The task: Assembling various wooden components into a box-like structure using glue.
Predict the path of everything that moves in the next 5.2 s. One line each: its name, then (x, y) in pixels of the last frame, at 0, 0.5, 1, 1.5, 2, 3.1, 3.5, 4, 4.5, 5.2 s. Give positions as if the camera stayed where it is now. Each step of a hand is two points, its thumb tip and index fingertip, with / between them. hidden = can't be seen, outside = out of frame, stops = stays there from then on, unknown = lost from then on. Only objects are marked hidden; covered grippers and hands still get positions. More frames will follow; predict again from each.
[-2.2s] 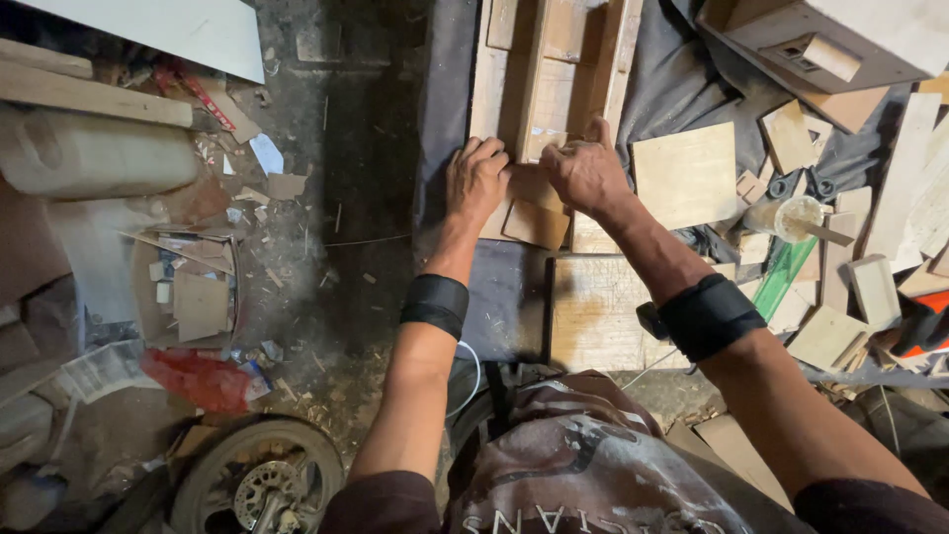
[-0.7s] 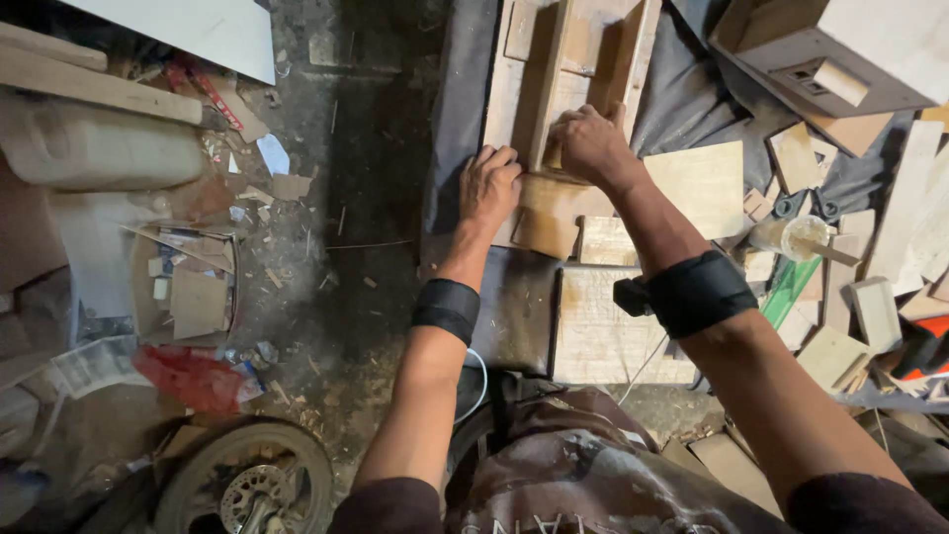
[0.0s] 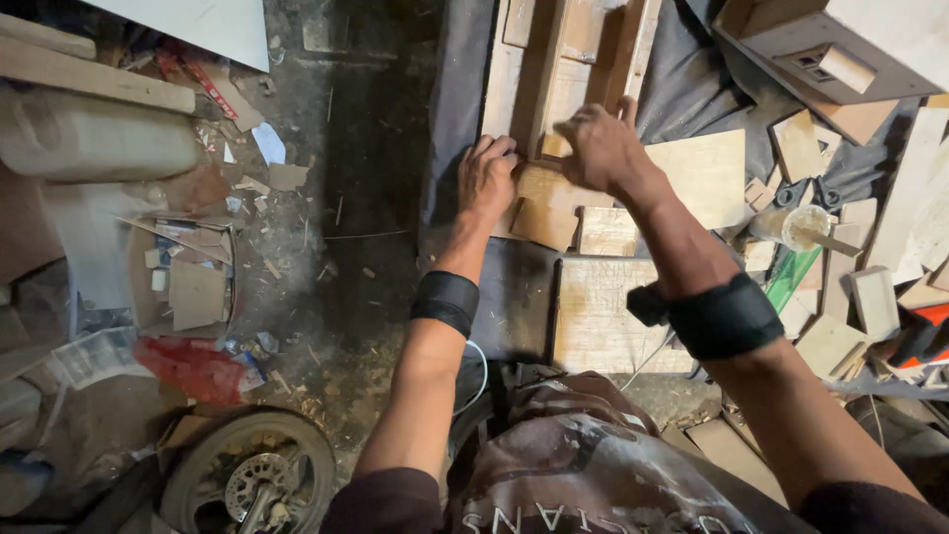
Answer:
left hand: (508, 168)/(517, 161) (517, 170)/(516, 166) (522, 172)/(517, 156) (525, 167)/(523, 152) (506, 169)/(509, 148) (536, 142)/(519, 156) (538, 143)/(520, 161) (538, 142)/(522, 158) (531, 145)/(509, 135) (535, 162)/(507, 135)
right hand: (580, 154)/(558, 127) (566, 164)/(564, 165) (567, 167)/(564, 164) (573, 174)/(564, 163) (569, 171)/(559, 162) (563, 172)/(561, 170) (563, 172)/(561, 171) (563, 172)/(557, 168) (564, 176)/(558, 171) (561, 169)/(554, 162)

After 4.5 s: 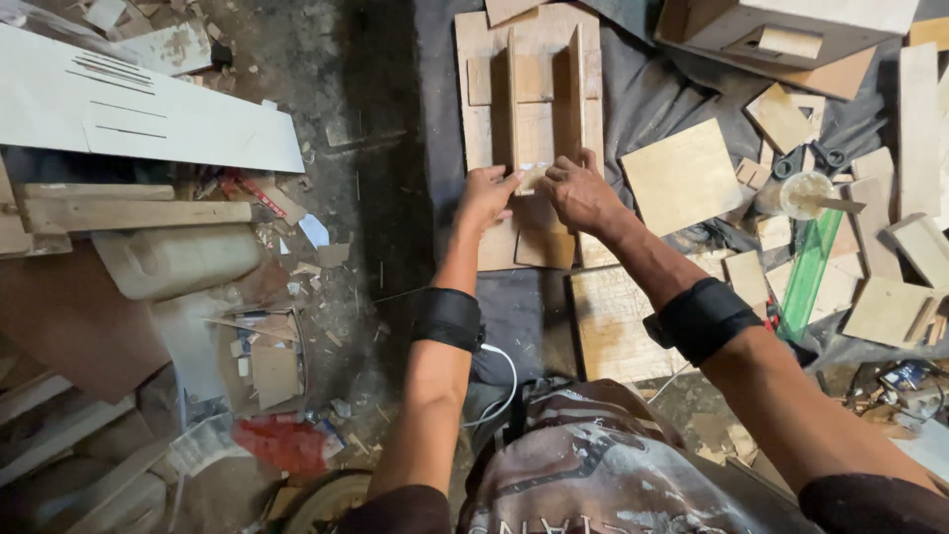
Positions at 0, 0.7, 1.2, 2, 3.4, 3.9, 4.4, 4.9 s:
left hand: (522, 173)/(504, 168) (530, 187)/(502, 169) (532, 184)/(506, 172) (529, 184)/(504, 169) (518, 184)/(492, 172) (493, 181)/(484, 173) (523, 238)/(520, 209) (523, 264)/(515, 211)
right hand: (556, 193)/(551, 190) (551, 188)/(544, 183) (568, 191)/(576, 190) (570, 205)/(569, 164) (585, 194)/(578, 184) (603, 186)/(596, 171) (601, 245)/(608, 210) (610, 254)/(618, 200)

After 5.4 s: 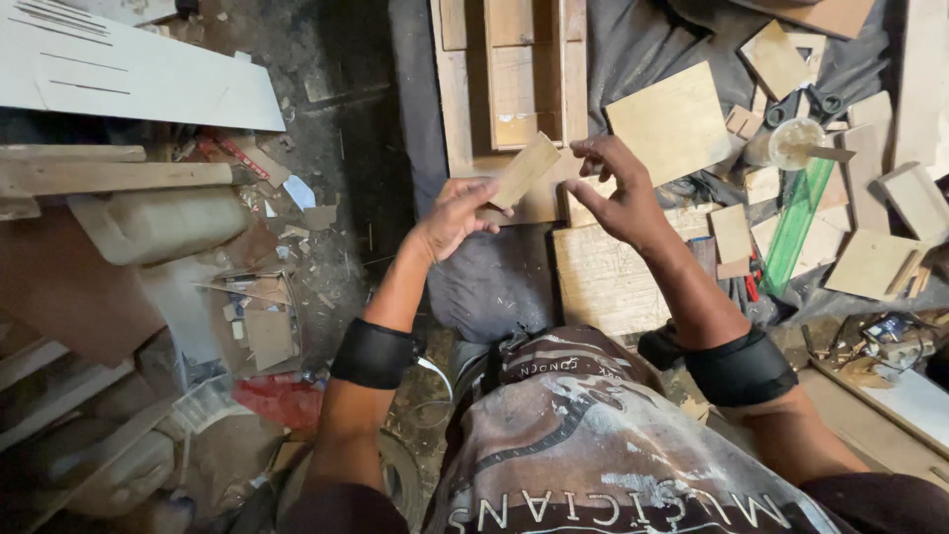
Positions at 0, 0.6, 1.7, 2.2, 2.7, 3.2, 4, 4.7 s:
small rectangular wooden panel: (522, 172) (545, 159) (579, 212) (587, 212) (600, 210) (594, 208) (654, 180) (681, 163)
wooden glue stick: (826, 153) (826, 153) (826, 153) (826, 153) (826, 153) (826, 153) (879, 142) (817, 176)
left hand: (495, 187)/(511, 188) (541, 200)/(523, 140) (571, 250)/(530, 176) (573, 220)/(540, 180) (578, 223)/(567, 197) (580, 221)/(574, 207) (639, 194)/(633, 174) (660, 177)/(654, 162)
right hand: (570, 187)/(572, 150) (580, 171)/(575, 155) (618, 212)/(630, 193) (618, 232)/(618, 216) (623, 247)/(640, 219) (792, 175)/(819, 155) (927, 159)/(906, 159) (829, 215)/(840, 195)

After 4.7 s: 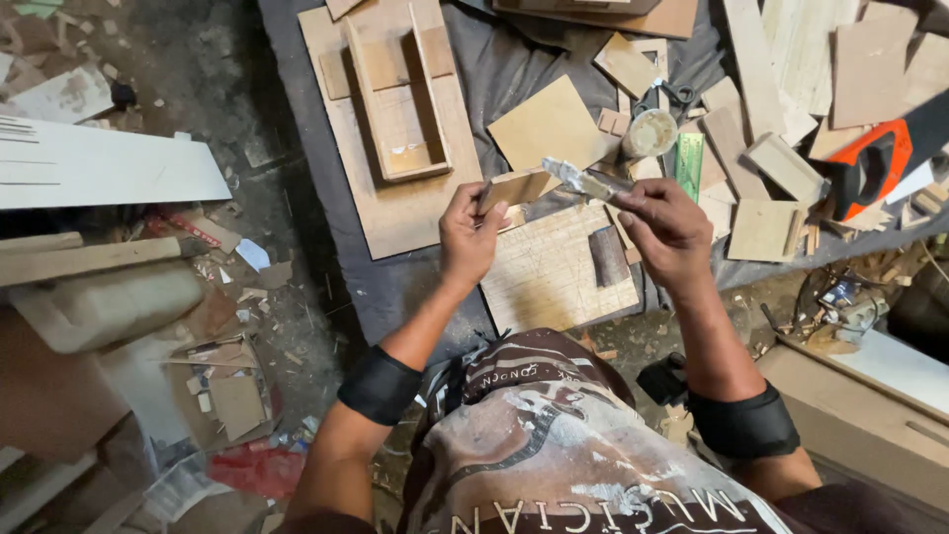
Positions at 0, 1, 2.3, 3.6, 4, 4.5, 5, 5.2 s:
small rectangular wooden panel: (516, 188) (498, 190) (500, 189) (502, 200) stops
wooden glue stick: (589, 182) (542, 205) (540, 204) (561, 194) (586, 208) (561, 215) (555, 206) (562, 202)
left hand: (499, 203)/(493, 190) (492, 204)/(485, 191) (497, 209)/(488, 204) (499, 212)/(496, 201) (496, 209)/(489, 198) (487, 210)/(480, 199) stops
right hand: (626, 214)/(625, 195) (572, 235)/(567, 218) (571, 228)/(557, 206) (588, 222)/(588, 203) (595, 241)/(593, 224) (574, 239)/(569, 222) (568, 236)/(570, 221) (562, 238)/(566, 223)

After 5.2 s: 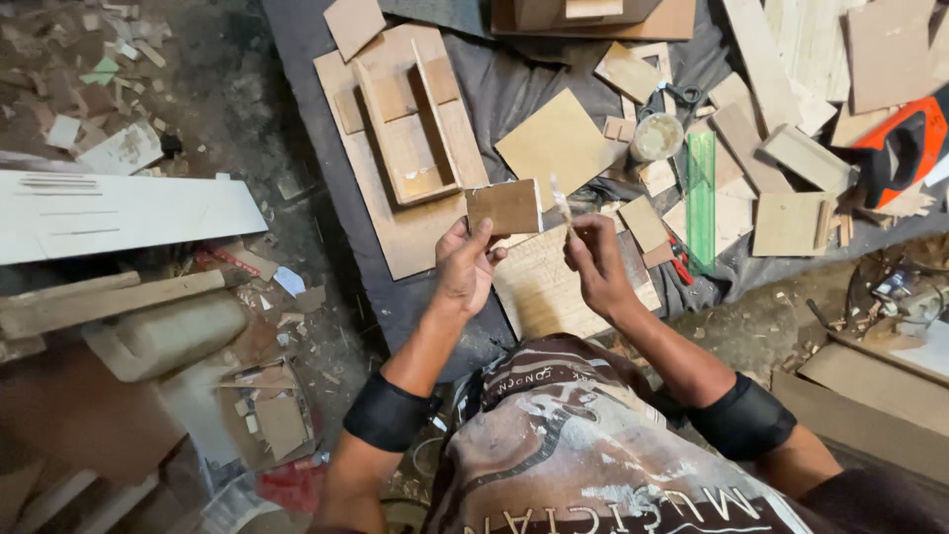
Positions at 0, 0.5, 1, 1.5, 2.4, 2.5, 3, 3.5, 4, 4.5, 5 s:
small rectangular wooden panel: (503, 208) (507, 211) (512, 219) (498, 221) (445, 230) (445, 227) (444, 236) (421, 183) stops
wooden glue stick: (564, 206) (573, 186) (568, 199) (678, 133) (621, 159) stops
left hand: (486, 221)/(488, 211) (491, 225)/(483, 217) (497, 232)/(490, 225) (484, 228)/(481, 221) (453, 234)/(450, 236) (447, 235)/(444, 237) (443, 240)/(440, 244) (422, 219)/(434, 218) (406, 204)/(397, 196) (407, 203)/(397, 185) (405, 207)/(396, 186)
right hand: (568, 241)/(571, 226) (615, 210)/(605, 188) (611, 211)/(586, 193) (699, 130)/(704, 136) (448, 249)/(437, 212) (457, 250)/(449, 213) (461, 270)/(455, 222) (451, 176)/(441, 168) (436, 170)/(430, 162) (433, 175)/(426, 172) (434, 176)/(428, 172)

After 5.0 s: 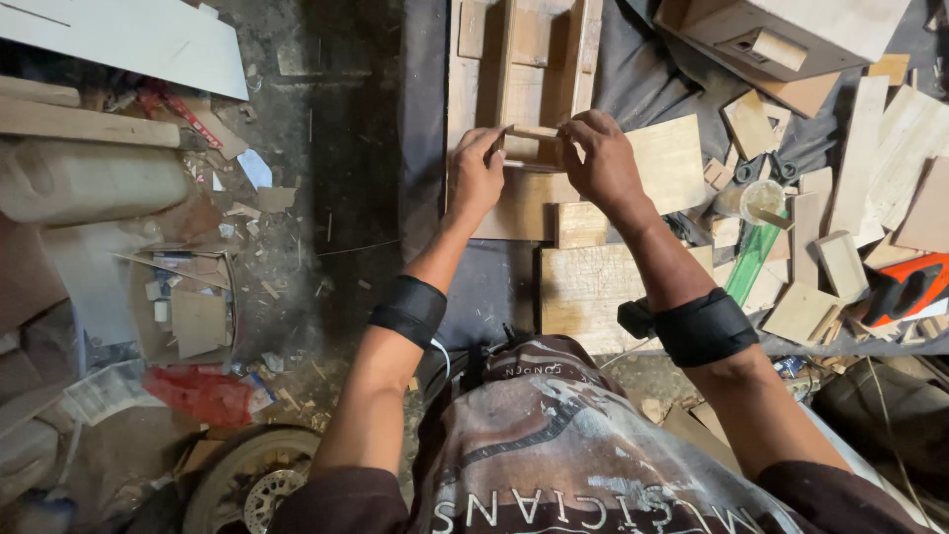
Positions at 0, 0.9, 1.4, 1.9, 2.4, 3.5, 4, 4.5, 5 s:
long wooden side panel: (569, 59) (583, 66) (596, 76) stops
left hand: (499, 153)/(502, 127) (502, 156)/(497, 119) (501, 157)/(493, 131) (504, 157)/(497, 135) (501, 159)/(489, 134) (505, 159)/(494, 135) (514, 139)/(488, 131) stops
right hand: (565, 139)/(561, 131) (557, 141)/(551, 141) (562, 143)/(555, 136) (558, 143)/(552, 137) (555, 151)/(553, 136) (540, 156)/(526, 133) (578, 145)/(566, 111) (559, 150)/(559, 120) (559, 149)/(554, 118)

